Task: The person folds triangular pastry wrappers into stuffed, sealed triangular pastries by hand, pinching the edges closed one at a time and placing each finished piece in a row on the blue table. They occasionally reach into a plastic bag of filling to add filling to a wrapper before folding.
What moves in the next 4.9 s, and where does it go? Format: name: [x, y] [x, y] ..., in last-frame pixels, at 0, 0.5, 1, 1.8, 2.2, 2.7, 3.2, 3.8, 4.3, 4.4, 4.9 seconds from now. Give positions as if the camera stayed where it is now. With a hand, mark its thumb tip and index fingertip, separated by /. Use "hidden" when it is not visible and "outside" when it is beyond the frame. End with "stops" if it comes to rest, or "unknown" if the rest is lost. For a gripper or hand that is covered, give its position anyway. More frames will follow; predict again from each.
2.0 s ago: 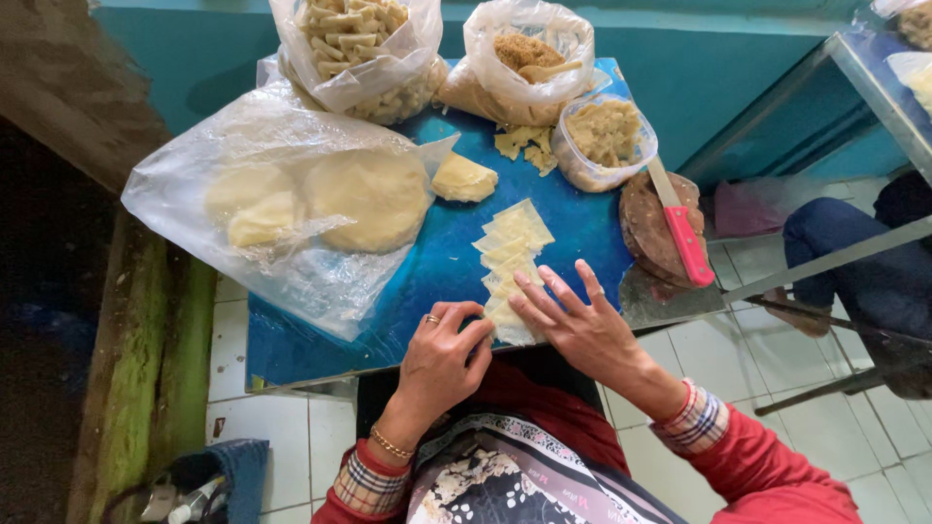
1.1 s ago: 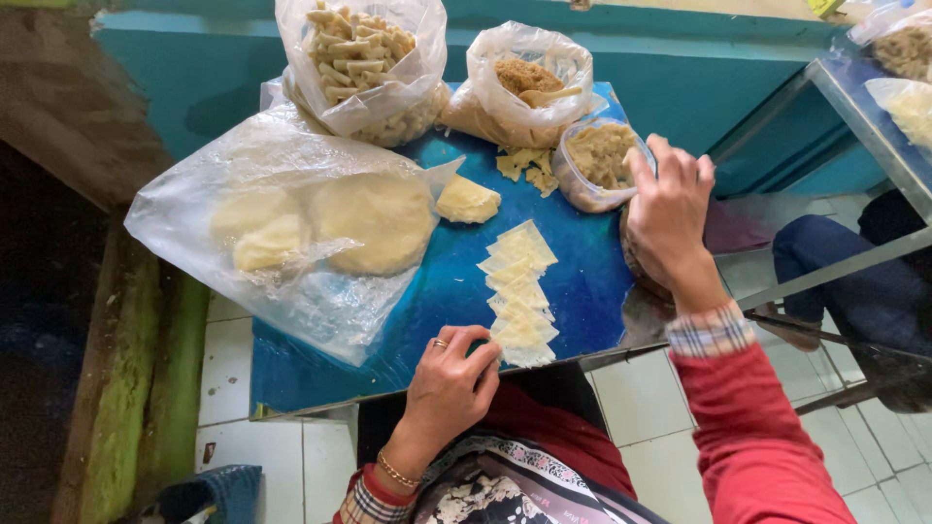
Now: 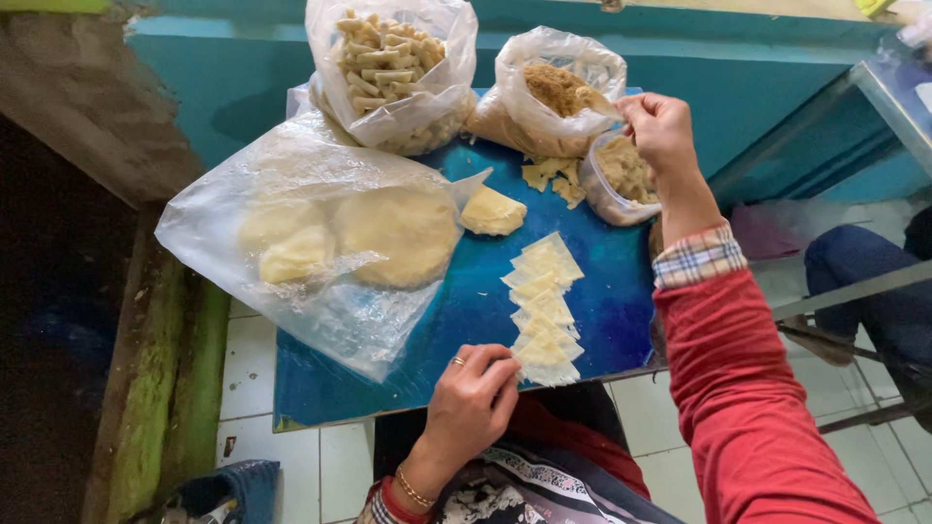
small cream plastic spoon: [604, 105] [567, 329] [561, 352] [615, 150] [601, 129] [584, 102] stops
thin triangular pastry wrapper: [548, 368] [548, 368] [548, 368] [548, 368] [548, 368] [539, 366] [542, 369] [538, 353] [540, 340] stops
left hand: [512, 379]/[514, 368] [517, 376]/[525, 354] [529, 386]/[542, 353] [527, 387]/[533, 360] [508, 377]/[508, 356] [513, 370]/[505, 369] [527, 377]/[525, 370] [527, 361]/[527, 358] [526, 342]/[525, 330] [525, 341]/[524, 328] [526, 341]/[522, 341]
right hand: [621, 100]/[613, 107] [584, 319]/[572, 321] [570, 352]/[572, 343] [642, 148]/[637, 155] [554, 87]/[573, 65] [563, 380]/[571, 373] [545, 382]/[547, 365] [541, 359]/[537, 352] [543, 364]/[544, 351] [538, 364]/[542, 354] [540, 353]/[544, 343]

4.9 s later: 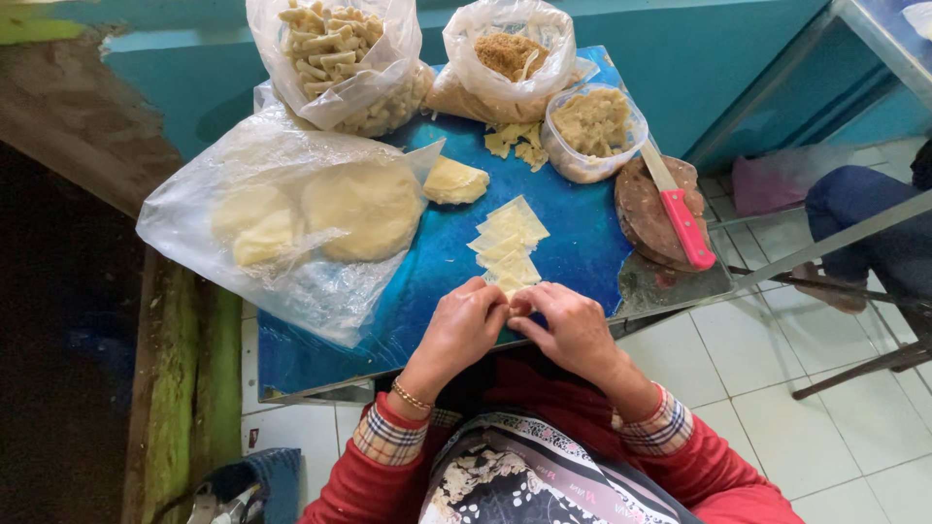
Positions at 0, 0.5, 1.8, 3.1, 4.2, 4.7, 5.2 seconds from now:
small cream plastic spoon: [530, 63] [530, 63] [530, 63] [551, 70] [538, 283] [545, 279] [567, 47]
thin triangular pastry wrapper: [510, 301] [514, 300] [511, 281] hidden hidden hidden hidden
left hand: [504, 305]/[501, 306] [505, 305]/[500, 305] [503, 283]/[499, 285] [514, 309]/[502, 315] [509, 324]/[515, 297] [501, 319]/[502, 296] [485, 318]/[480, 303]
right hand: [517, 315]/[521, 306] [518, 312]/[520, 299] [518, 300]/[515, 275] [564, 46]/[560, 52] [562, 279]/[555, 275] [574, 270]/[567, 268] [603, 35]/[591, 33]

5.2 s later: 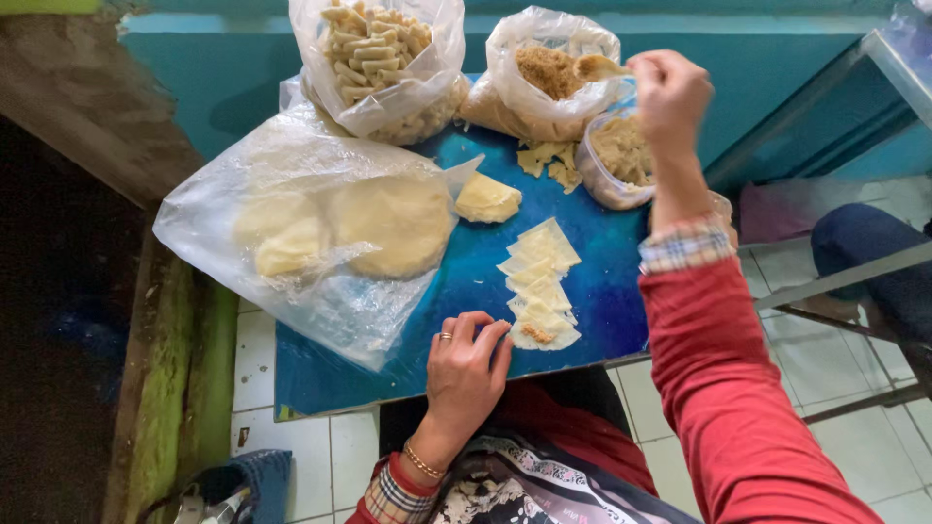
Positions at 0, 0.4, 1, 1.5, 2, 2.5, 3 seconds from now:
small cream plastic spoon: [609, 68] [583, 70] stops
thin triangular pastry wrapper: [543, 333] [543, 333] [537, 333] [534, 328] [532, 315] [531, 316] [532, 305]
left hand: [508, 341]/[504, 325] [519, 340]/[507, 333] [517, 333]/[509, 327] [525, 336]/[521, 335] [522, 315]/[514, 313] [522, 320]/[518, 319] [524, 311]/[517, 309]
right hand: [646, 58]/[634, 55] [584, 241]/[588, 243] [551, 334]/[556, 326] [536, 345]/[534, 331] [534, 321]/[537, 314] [531, 314]/[534, 309] [534, 310]/[537, 304]

